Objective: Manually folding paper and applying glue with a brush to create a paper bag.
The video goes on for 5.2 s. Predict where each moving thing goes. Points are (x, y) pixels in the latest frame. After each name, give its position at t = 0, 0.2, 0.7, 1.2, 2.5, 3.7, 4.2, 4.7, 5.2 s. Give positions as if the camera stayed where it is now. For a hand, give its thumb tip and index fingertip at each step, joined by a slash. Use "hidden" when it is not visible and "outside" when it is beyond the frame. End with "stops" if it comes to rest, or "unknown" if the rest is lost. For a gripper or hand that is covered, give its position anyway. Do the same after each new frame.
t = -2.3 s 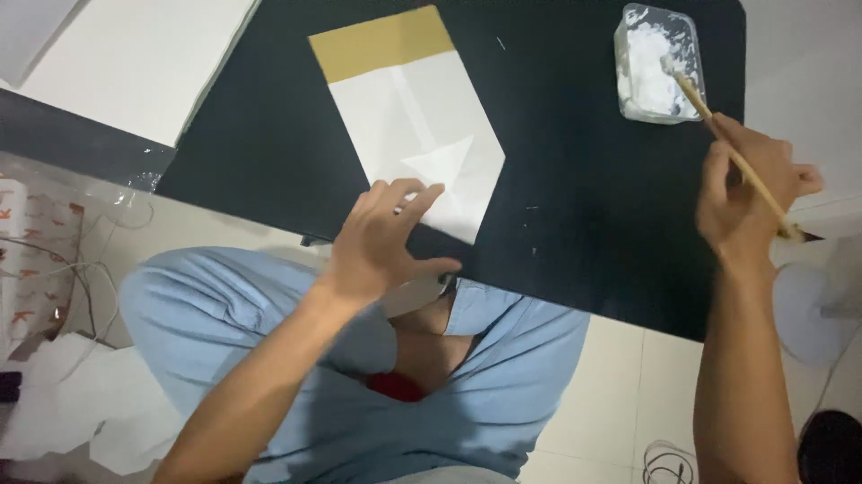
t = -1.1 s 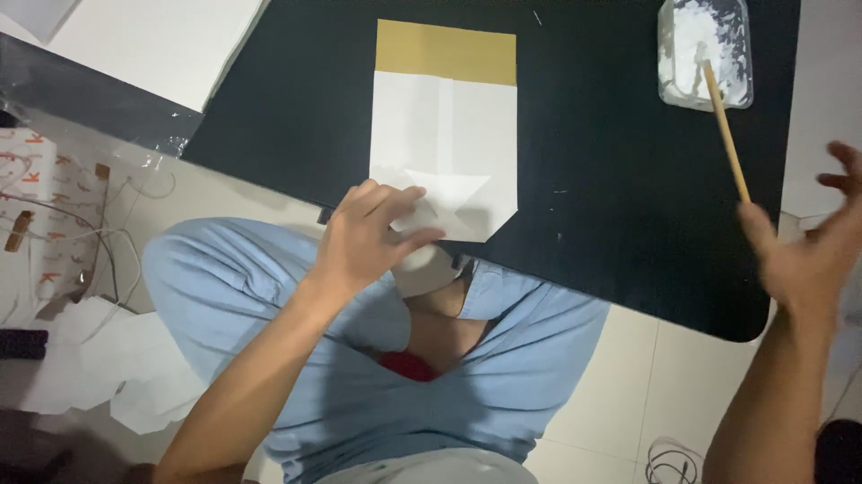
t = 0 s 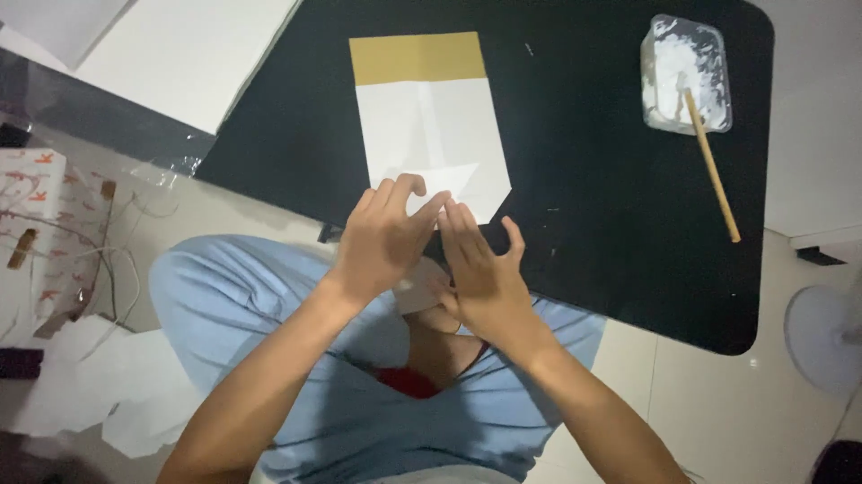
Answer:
folded white paper bag: (434, 151) (433, 150) (432, 147) (427, 145) (491, 216) (464, 170) (460, 167) (458, 172) (467, 183)
yellow cardboard template: (418, 58) (419, 55) (414, 53) (407, 54) (476, 131) (449, 63) (444, 56) (442, 60) (456, 68)
white paper sheet: (61, 27) (61, 27) (61, 27) (61, 27) (61, 27) outside outside (134, 18) (159, 9)
left hand: (431, 212)/(443, 198) (428, 211)/(444, 198) (425, 201)/(442, 193) (434, 201)/(430, 162) (482, 281)/(494, 270) outside outside (155, 20)/(145, 15) (214, 51)/(218, 12)
right hand: (429, 278)/(442, 217) (419, 283)/(447, 217) (452, 261)/(443, 212) (458, 205)/(452, 163) (541, 260)/(530, 277) (497, 248)/(493, 238) (495, 249)/(491, 238) (493, 251)/(490, 240) (480, 261)/(483, 239)

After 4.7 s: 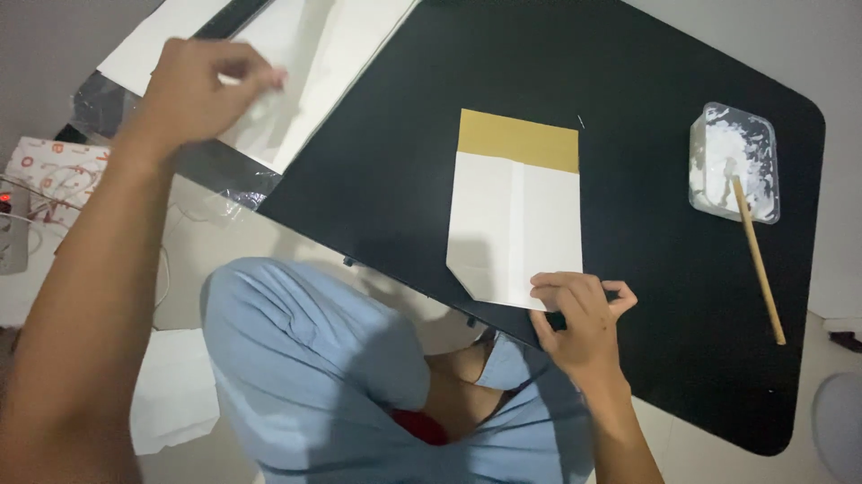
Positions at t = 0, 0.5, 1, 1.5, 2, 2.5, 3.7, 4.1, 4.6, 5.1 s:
folded white paper bag: (515, 231) (522, 242) (505, 243) (475, 255) (475, 255) (475, 255) (475, 255) (490, 255) (482, 304) (510, 308)
yellow cardboard template: (520, 140) (531, 148) (503, 145) (482, 123) (482, 123) (482, 123) (482, 123) (484, 161) (490, 211) (464, 230)
black ruler: (232, 16) (232, 16) (232, 16) (232, 16) outside outside (270, 10) outside stops
white paper sheet: (269, 81) (285, 73) (274, 64) (253, 44) (270, 78) (269, 88) (261, 62) (227, 26) stops
left hand: (277, 80)/(268, 75) (312, 105)/(321, 75) (308, 116)/(323, 92) (310, 128)/(320, 97) (239, 62)/(239, 11) (243, 38)/outside (248, 80)/(244, 38) (425, 146)/(430, 133) (471, 198)/(462, 176) (447, 201)/(437, 196)
right hand: (533, 308)/(532, 297) (520, 315)/(524, 294) (506, 291)/(515, 273) (367, 58)/(349, 17) (358, 52)/(355, 8) (334, 46)/outside (406, 100)/(391, 54) (457, 329)/(468, 264) (483, 376)/(468, 333) (552, 348)/(521, 321)

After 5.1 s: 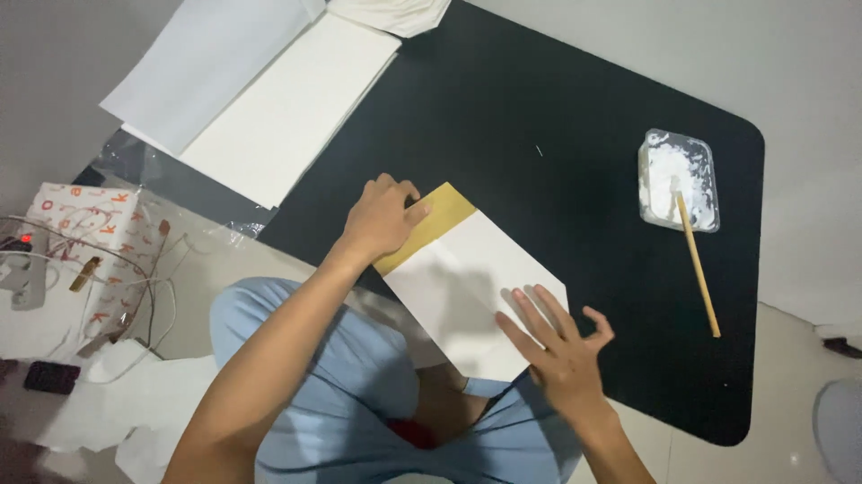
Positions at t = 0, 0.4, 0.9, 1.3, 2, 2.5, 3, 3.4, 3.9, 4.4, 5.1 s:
folded white paper bag: (477, 296) (482, 296) (498, 319) (481, 373) (475, 283) (460, 288) (490, 280) (732, 240) (454, 161) (468, 161) (479, 177)
yellow cardboard template: (428, 226) (421, 233) (424, 247) (366, 365) (344, 260) (357, 230) (293, 200) (371, 192) (470, 253) stops
white paper sheet: (213, 65) (213, 65) (213, 65) (213, 65) (213, 65) (213, 65) (213, 65) (213, 65) (213, 65) (225, 29) (255, 105)
white paper sheet: (294, 108) (294, 108) (294, 108) (294, 108) (294, 108) (294, 108) (294, 108) (294, 108) (294, 108) (239, 92) hidden
left hand: (424, 206)/(416, 202) (419, 203)/(410, 210) (370, 248)/(368, 256) (368, 308)/(376, 320) (348, 221)/(343, 224) (355, 193)/(327, 209) (239, 147)/(202, 185) (279, 121)/(252, 120) (344, 110)/(352, 107) (192, 61)/(183, 49) (319, 106)/(322, 86)
right hand: (528, 339)/(496, 314) (542, 325)/(517, 311) (546, 362)/(532, 354) (533, 401)/(549, 371) (542, 324)/(537, 321) (531, 338)/(523, 318) (562, 338)/(565, 320) (769, 336)/(774, 318) (531, 200)/(534, 191) (537, 195)/(533, 183) (545, 205)/(542, 189)

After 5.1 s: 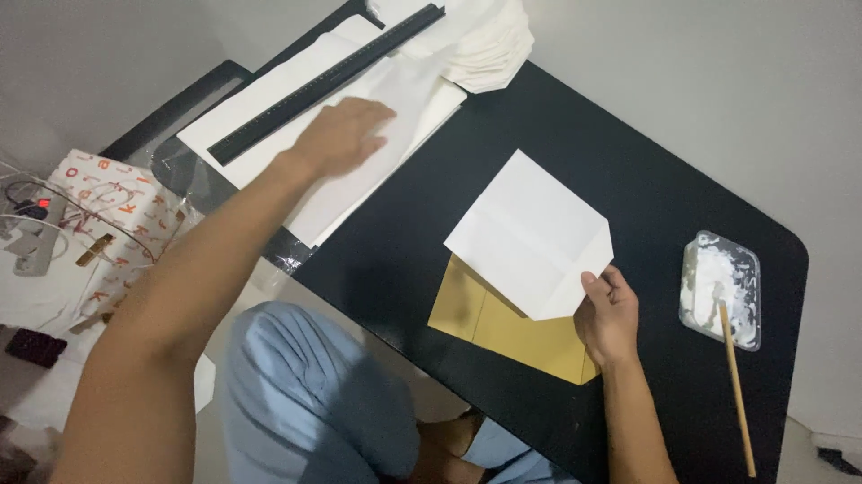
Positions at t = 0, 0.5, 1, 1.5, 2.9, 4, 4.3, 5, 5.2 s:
folded white paper bag: (531, 237) (532, 157) (371, 10) (382, 37) outside (462, 2) (463, 11) stops
black ruler: (327, 83) (327, 83) (327, 83) (300, 83) (340, 92) (315, 95) (322, 100) stops
white paper sheet: (337, 134) (318, 149) (303, 159) (320, 148) (320, 148) (320, 148) (325, 144) (423, 202) (436, 287)
left hand: (383, 138)/(388, 120) (386, 171)/(391, 154) (365, 146)/(374, 135) (310, 98)/(309, 67) (327, 122)/(326, 102) (318, 116)/(309, 99) (324, 116)/(316, 106) (327, 118)/(321, 103) (329, 121)/(331, 94)
right hand: (585, 272)/(583, 256) (580, 203)/(586, 186) (417, 63)/(421, 69) (425, 79)/(432, 81) (497, 18)/(498, 10) (486, 35)/(493, 12) (397, 153)/(371, 114) (485, 290)/(471, 272) (512, 361)/(512, 344)

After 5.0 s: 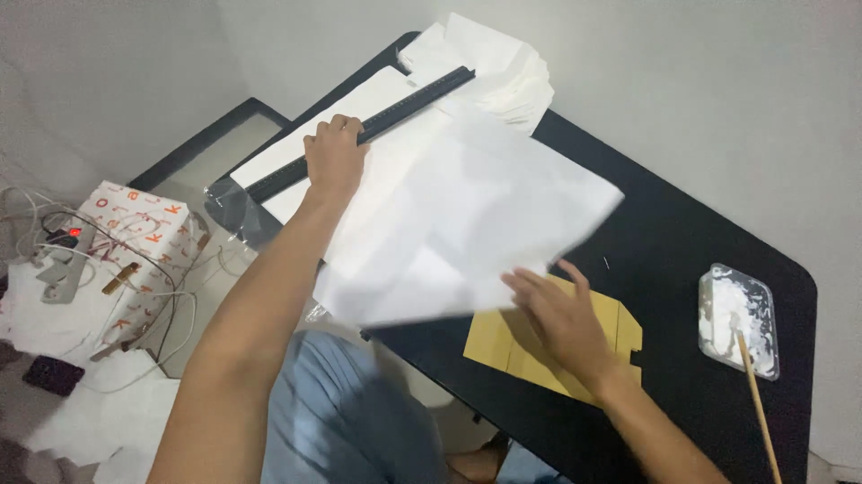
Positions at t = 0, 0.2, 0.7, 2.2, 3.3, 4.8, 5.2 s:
wooden glue brush: (757, 407) (757, 407) (757, 407) (757, 407) (757, 407) (660, 287) (669, 296)
yellow cardboard template: (545, 343) (545, 343) (545, 343) (597, 360) outside (508, 276) (512, 278)
white paper sheet: (465, 222) (473, 301) (494, 332) (507, 309) (526, 340) (505, 316) (505, 316)
left hand: (364, 146)/(358, 132) (367, 149)/(369, 125) (422, 215)/(423, 203) (484, 269)/(498, 263) (506, 288)/(529, 282) (461, 253)/(459, 256) (465, 253)/(470, 256)
right hand: (518, 303)/(506, 286) (543, 370)/(543, 354) (576, 385)/(564, 354) (621, 364)/(646, 341) outside/(855, 440) (656, 286)/(655, 257) (669, 293)/(655, 290)

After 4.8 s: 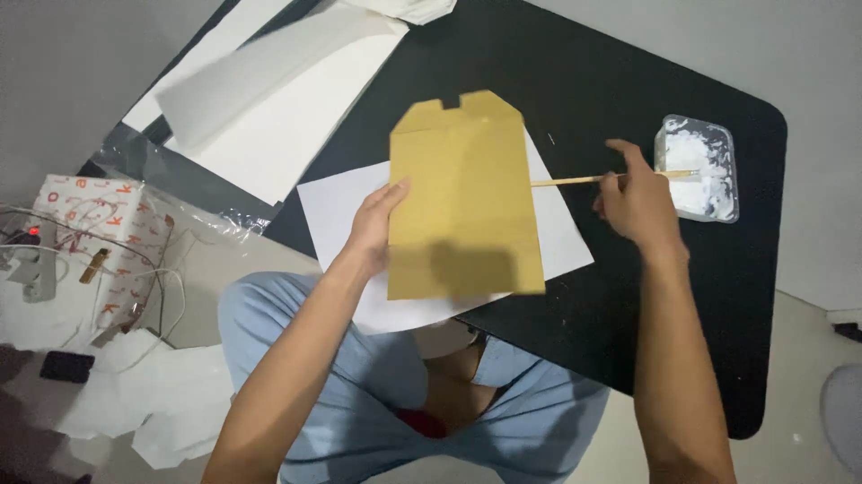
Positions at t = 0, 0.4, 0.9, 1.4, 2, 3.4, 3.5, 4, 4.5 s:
wooden glue brush: (613, 177) (624, 186) (732, 222) (706, 231) stops
yellow cardboard template: (462, 199) (465, 200) (468, 201) (471, 202) (464, 199) (489, 198) stops
white paper sheet: (249, 81) (249, 81) (249, 81) (249, 81) (249, 81) (218, 81) (245, 88) (251, 83) (248, 73)
left hand: (402, 183)/(405, 188) (405, 182)/(415, 185) (413, 187)/(430, 188) (420, 187)/(437, 186) (414, 183)/(428, 183) (208, 84)/(210, 66) (242, 97)/(246, 76) (330, 108)/(335, 85) (336, 62)/(341, 50)
right hand: (611, 177)/(609, 146) (627, 183)/(614, 182) (721, 229)/(728, 195) (721, 235)/(756, 212) (587, 206)/(596, 175) (539, 182)/(537, 159) stops

